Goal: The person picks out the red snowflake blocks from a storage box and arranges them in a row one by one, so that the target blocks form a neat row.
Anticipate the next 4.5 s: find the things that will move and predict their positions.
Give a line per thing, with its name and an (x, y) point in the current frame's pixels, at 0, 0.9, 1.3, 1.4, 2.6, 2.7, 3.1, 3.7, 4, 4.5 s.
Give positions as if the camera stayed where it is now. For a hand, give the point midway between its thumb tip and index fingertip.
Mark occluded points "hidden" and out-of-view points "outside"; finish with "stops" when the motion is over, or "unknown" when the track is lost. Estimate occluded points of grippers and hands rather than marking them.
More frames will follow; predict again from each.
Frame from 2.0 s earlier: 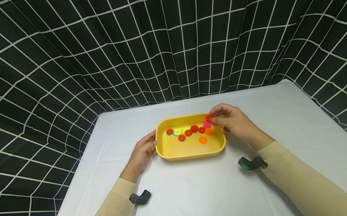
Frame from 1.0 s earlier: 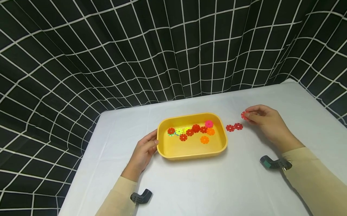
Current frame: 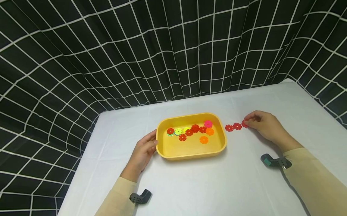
right hand: (249, 121) (250, 119) (251, 115) (251, 114) (252, 102) (251, 101) (242, 104) (220, 115) (208, 114) (188, 112)

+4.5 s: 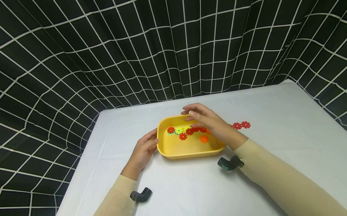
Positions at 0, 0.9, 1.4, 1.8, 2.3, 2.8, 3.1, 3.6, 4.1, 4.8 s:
red snowflake block: (183, 136) (183, 136) (183, 138) (184, 138) (184, 137) (185, 135) (183, 134) (181, 128) (182, 123) (185, 122)
right hand: (189, 111) (181, 125) (185, 135) (184, 138) (185, 136) (185, 135) (185, 134) (184, 127) (185, 123) (189, 121)

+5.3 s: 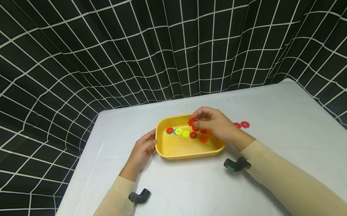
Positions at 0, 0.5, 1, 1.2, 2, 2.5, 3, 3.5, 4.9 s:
red snowflake block: (192, 122) (207, 119) (233, 114) (242, 113) (256, 116) (254, 122) stops
right hand: (196, 121) (211, 118) (237, 112) (246, 111) (260, 113) (258, 117) (257, 119) (259, 117) (258, 108)

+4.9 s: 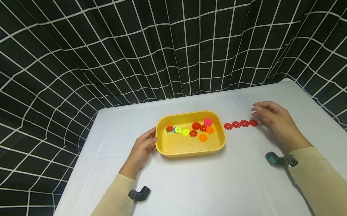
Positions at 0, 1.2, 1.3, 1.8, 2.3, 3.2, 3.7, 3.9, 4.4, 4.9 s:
right hand: (258, 107) (226, 104) (221, 104) (192, 109) (175, 109) (169, 130) (173, 133) (172, 133) (174, 133) (172, 129)

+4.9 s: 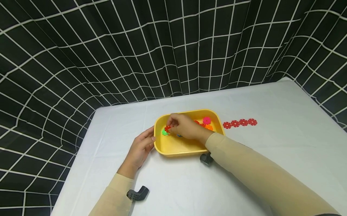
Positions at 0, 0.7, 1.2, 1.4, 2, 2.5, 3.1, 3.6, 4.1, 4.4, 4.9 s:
red snowflake block: (168, 128) (172, 119) (178, 118) (180, 118) (189, 116) (209, 115) (237, 111) (251, 110) (260, 114) (263, 117) (261, 120)
right hand: (171, 128) (175, 117) (181, 115) (183, 116) (194, 114) (213, 113) (240, 109) (254, 108) (263, 110) (267, 113) (265, 117)

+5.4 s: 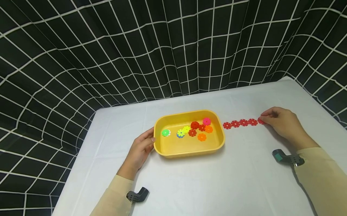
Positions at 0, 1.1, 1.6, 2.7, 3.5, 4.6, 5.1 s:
right hand: (265, 117) (269, 113) (268, 107) (250, 103) (229, 112) (191, 112) (190, 117)

